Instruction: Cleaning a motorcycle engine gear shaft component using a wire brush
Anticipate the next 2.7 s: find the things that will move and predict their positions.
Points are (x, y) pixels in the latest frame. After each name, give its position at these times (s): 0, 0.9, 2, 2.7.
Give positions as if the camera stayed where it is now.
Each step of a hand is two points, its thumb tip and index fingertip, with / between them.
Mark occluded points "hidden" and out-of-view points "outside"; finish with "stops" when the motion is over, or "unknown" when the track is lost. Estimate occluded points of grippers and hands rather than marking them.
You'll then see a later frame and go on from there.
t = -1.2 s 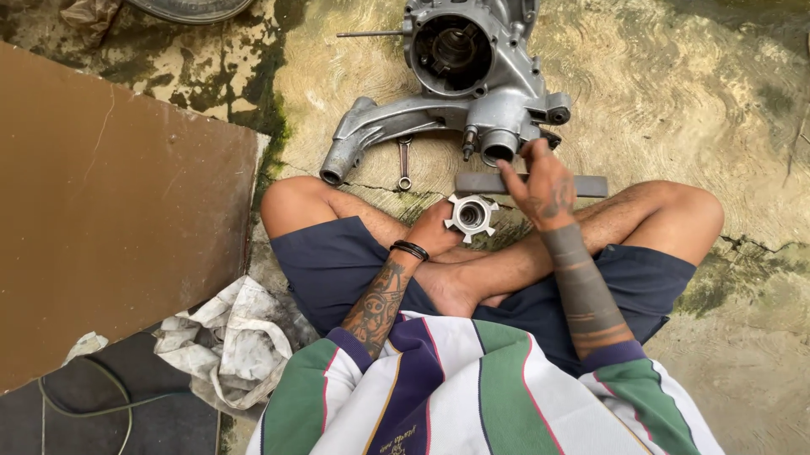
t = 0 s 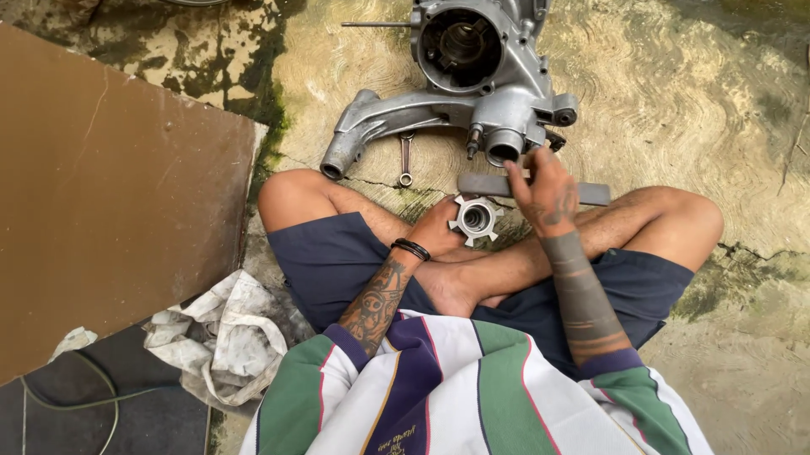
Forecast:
right hand: (508, 162)/(524, 167) (520, 170)/(537, 178) (556, 163)/(537, 187) (554, 165)/(521, 188)

